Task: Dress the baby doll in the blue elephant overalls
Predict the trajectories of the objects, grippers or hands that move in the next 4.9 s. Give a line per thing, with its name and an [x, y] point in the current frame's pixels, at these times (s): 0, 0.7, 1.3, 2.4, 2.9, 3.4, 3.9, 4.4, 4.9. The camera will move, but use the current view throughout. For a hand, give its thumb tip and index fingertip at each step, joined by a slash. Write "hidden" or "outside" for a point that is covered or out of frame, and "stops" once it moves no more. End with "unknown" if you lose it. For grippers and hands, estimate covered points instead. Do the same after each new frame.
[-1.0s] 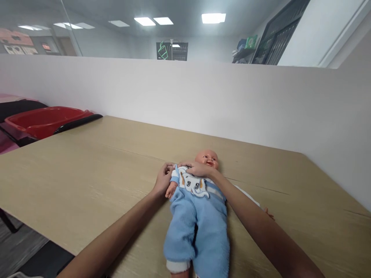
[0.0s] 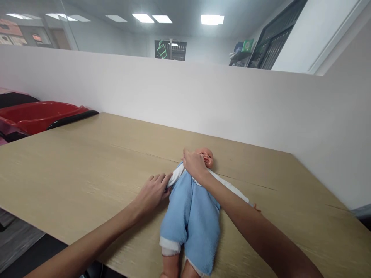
baby doll in white clothes: [195, 192] [195, 192] [195, 195] [193, 194] [192, 193] [191, 193] [194, 193] [193, 197] [213, 193]
blue elephant overalls: [192, 207] [192, 210] [191, 215] [189, 212] [188, 211] [187, 212] [189, 212] [189, 218] [197, 219]
left hand: [169, 187]/[173, 178] [163, 176]/[157, 181] [217, 191]/[219, 187] [223, 181]/[219, 181] [219, 176]/[217, 176] [212, 172]/[212, 170] [211, 173]/[213, 170] [232, 203]/[243, 185] [233, 156]/[228, 151]
right hand: [184, 159]/[185, 157] [199, 180]/[199, 174] [244, 211]/[244, 197] [226, 188]/[224, 191] unknown

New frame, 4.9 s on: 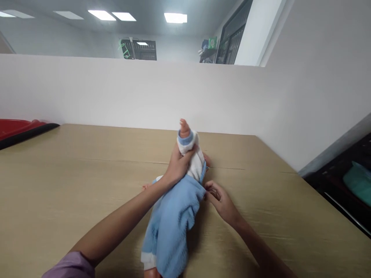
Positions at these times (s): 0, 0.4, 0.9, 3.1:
baby doll in white clothes: [183, 185] [176, 176] [166, 172] [168, 173]
blue elephant overalls: [175, 214] [164, 204] [151, 200] [155, 203]
left hand: [196, 146]/[193, 143] [170, 141]/[174, 145] [154, 143]/[162, 147] [157, 148]/[166, 150]
right hand: [203, 192]/[203, 194] [188, 206]/[187, 193] [174, 196]/[177, 187] [160, 167]/[165, 167]

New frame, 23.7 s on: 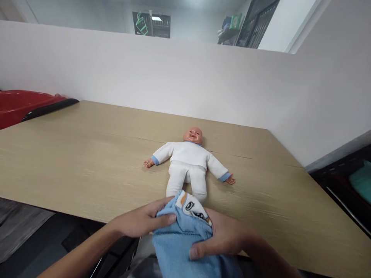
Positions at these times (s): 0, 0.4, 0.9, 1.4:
blue elephant overalls: [184, 236] [184, 260] [179, 268] [179, 262]
left hand: [176, 221]/[189, 202] [175, 273]/[189, 236] [173, 256]/[185, 242] [178, 271]/[181, 255]
right hand: [191, 263]/[175, 214] [189, 262]/[179, 234] outside/[174, 252] [178, 262]/[179, 233]

